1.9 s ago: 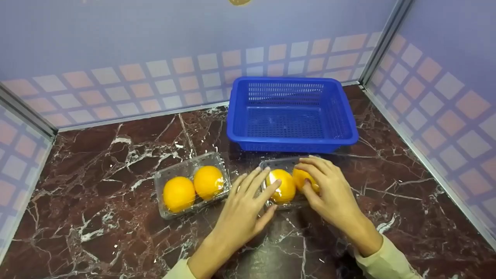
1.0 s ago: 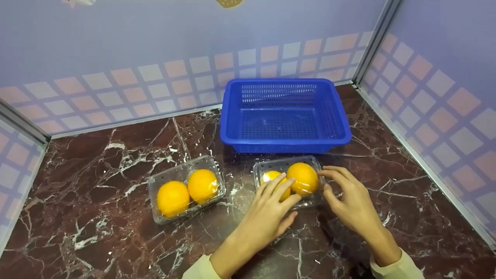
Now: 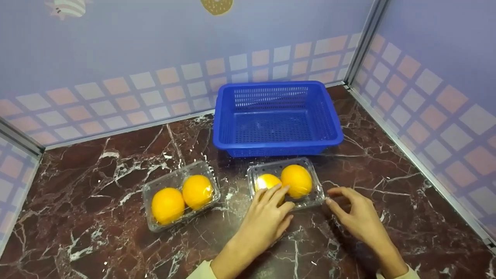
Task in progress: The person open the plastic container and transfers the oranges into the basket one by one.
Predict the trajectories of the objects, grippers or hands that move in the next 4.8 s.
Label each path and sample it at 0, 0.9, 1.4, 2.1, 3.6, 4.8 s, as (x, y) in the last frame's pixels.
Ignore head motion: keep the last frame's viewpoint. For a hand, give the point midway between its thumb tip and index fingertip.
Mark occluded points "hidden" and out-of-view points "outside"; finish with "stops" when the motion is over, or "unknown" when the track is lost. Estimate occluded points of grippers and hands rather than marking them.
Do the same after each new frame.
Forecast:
left hand: (290, 209) (292, 207) (292, 204) (293, 200) (286, 201) (252, 198)

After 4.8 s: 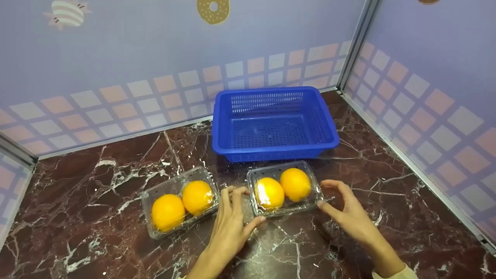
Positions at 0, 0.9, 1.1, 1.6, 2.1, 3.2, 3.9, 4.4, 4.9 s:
left hand: (253, 202) (257, 213) (259, 214) (259, 213) (259, 212) (259, 213) (258, 212) (259, 210) (261, 217)
right hand: (315, 189) (290, 213) (287, 212) (280, 211) (280, 210) (279, 209) (279, 207) (277, 200) (278, 193)

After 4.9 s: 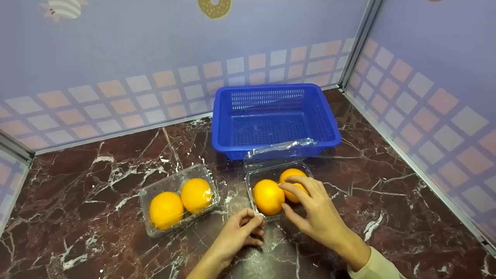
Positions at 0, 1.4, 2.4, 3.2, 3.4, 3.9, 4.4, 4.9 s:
clear plastic clamshell container: (281, 182) (276, 191) (262, 204) (262, 200) stops
orange: (269, 197) (279, 215) (287, 227) (292, 220) (290, 218) stops
orange: (295, 184) (294, 190) (286, 194) (286, 189) stops
left hand: (261, 216) (283, 242) (300, 260) (308, 252) (306, 248) (302, 251) (287, 238) (272, 222)
right hand: (278, 192) (289, 185) (279, 189) (279, 183) (279, 182) (281, 182) (281, 191) (284, 211)

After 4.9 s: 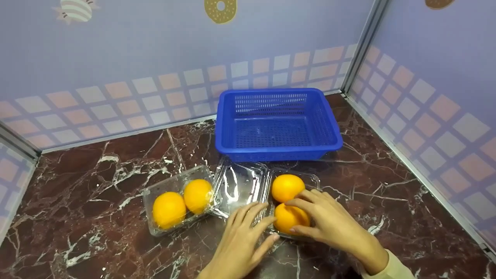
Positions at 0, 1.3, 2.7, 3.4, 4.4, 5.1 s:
orange: (291, 219) (291, 218) (292, 218) (293, 212) (279, 171) (263, 144)
left hand: (274, 223) (268, 228) stops
right hand: (285, 213) (284, 213) (283, 213) (286, 209) (273, 169) (257, 140)

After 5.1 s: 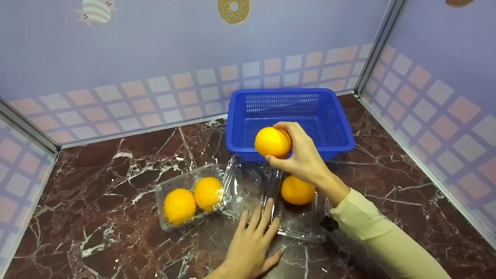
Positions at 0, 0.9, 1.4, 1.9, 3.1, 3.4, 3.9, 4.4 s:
orange: (273, 143) (261, 130) (253, 131) (248, 138) (250, 144) stops
right hand: (267, 140) (256, 126) (249, 125) (245, 131) (248, 134) stops

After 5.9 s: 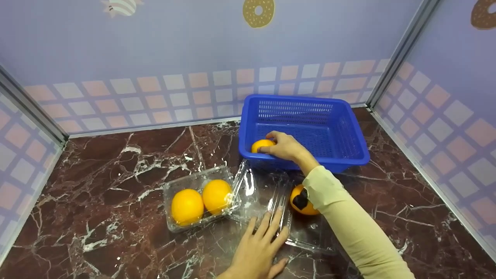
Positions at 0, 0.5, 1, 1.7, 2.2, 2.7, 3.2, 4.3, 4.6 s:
right hand: (260, 140) (260, 140) (265, 125) (277, 122) (291, 161) (297, 181) (294, 196) stops

